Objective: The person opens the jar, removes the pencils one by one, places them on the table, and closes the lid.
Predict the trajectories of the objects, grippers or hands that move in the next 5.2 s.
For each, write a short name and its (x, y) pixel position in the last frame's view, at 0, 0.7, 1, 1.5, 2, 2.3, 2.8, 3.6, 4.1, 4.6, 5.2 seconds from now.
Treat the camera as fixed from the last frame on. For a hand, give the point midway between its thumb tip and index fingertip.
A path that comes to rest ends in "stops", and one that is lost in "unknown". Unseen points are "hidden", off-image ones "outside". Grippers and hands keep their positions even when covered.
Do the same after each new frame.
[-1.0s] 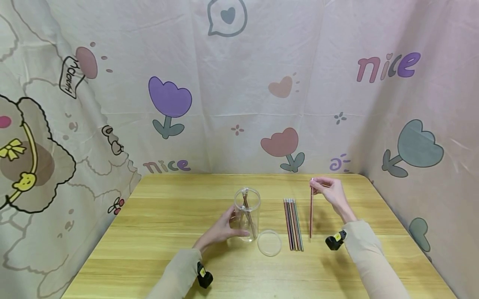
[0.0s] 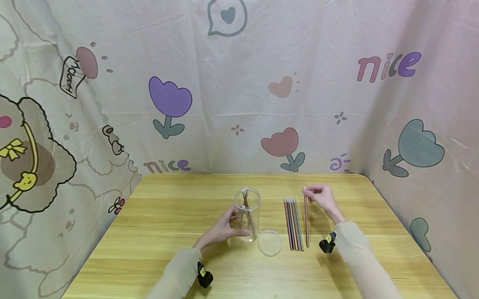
right hand: (301, 192) (298, 196) (297, 198) (295, 200) (294, 202) (293, 203) (293, 203) (294, 204) (293, 204) (294, 204) (291, 193)

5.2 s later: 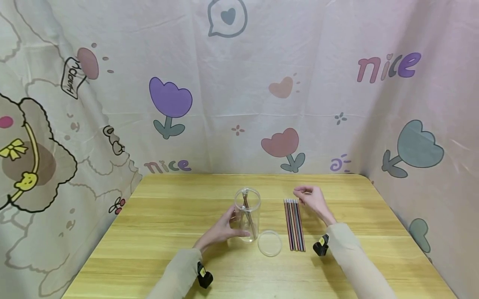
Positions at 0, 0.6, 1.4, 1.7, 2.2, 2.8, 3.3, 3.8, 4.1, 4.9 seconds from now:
right hand: (291, 193) (278, 185) (253, 186) (247, 189) (240, 193) (240, 195) (241, 198) stops

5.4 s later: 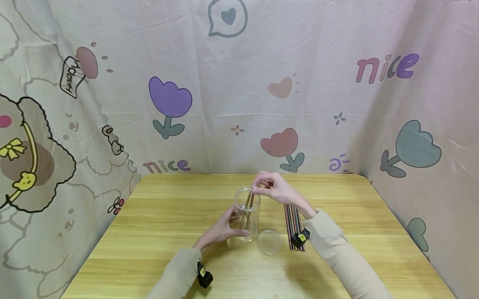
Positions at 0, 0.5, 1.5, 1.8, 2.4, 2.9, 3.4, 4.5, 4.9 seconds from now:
dark red pencil: (249, 212) (251, 207) (264, 192) (269, 189) (282, 182) (292, 182) (303, 188) (306, 209) (306, 212)
right hand: (248, 193) (255, 185) (276, 173) (286, 169) (304, 165) (315, 164) (320, 164) (304, 179) (301, 183)

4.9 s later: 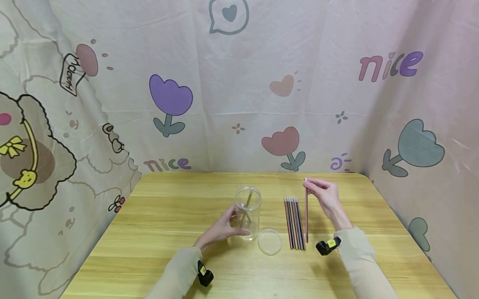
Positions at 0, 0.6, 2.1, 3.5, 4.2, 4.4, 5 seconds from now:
dark red pencil: (307, 211) (307, 216) (305, 221) stops
right hand: (302, 182) (300, 187) (297, 197) (295, 202) stops

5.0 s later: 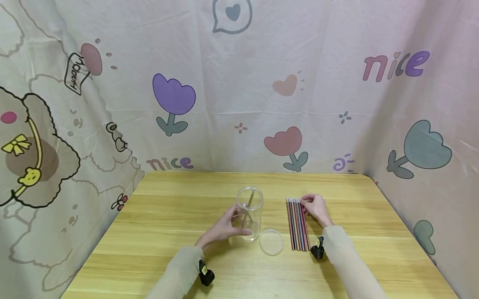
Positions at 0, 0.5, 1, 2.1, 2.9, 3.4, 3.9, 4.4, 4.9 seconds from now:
right hand: (298, 202) (299, 201) (298, 194) (262, 184) (251, 190) stops

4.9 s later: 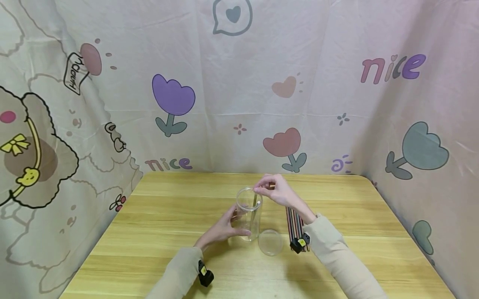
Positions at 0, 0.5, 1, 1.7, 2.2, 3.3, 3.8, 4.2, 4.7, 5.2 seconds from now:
yellow pencil: (253, 211) (253, 205) (254, 198) (268, 184) (280, 177) (296, 164) (307, 177) (311, 191) (311, 201) (309, 209)
right hand: (250, 193) (255, 185) (264, 177) (288, 165) (306, 159) (320, 159) (326, 163) (321, 167) (312, 176) (306, 183)

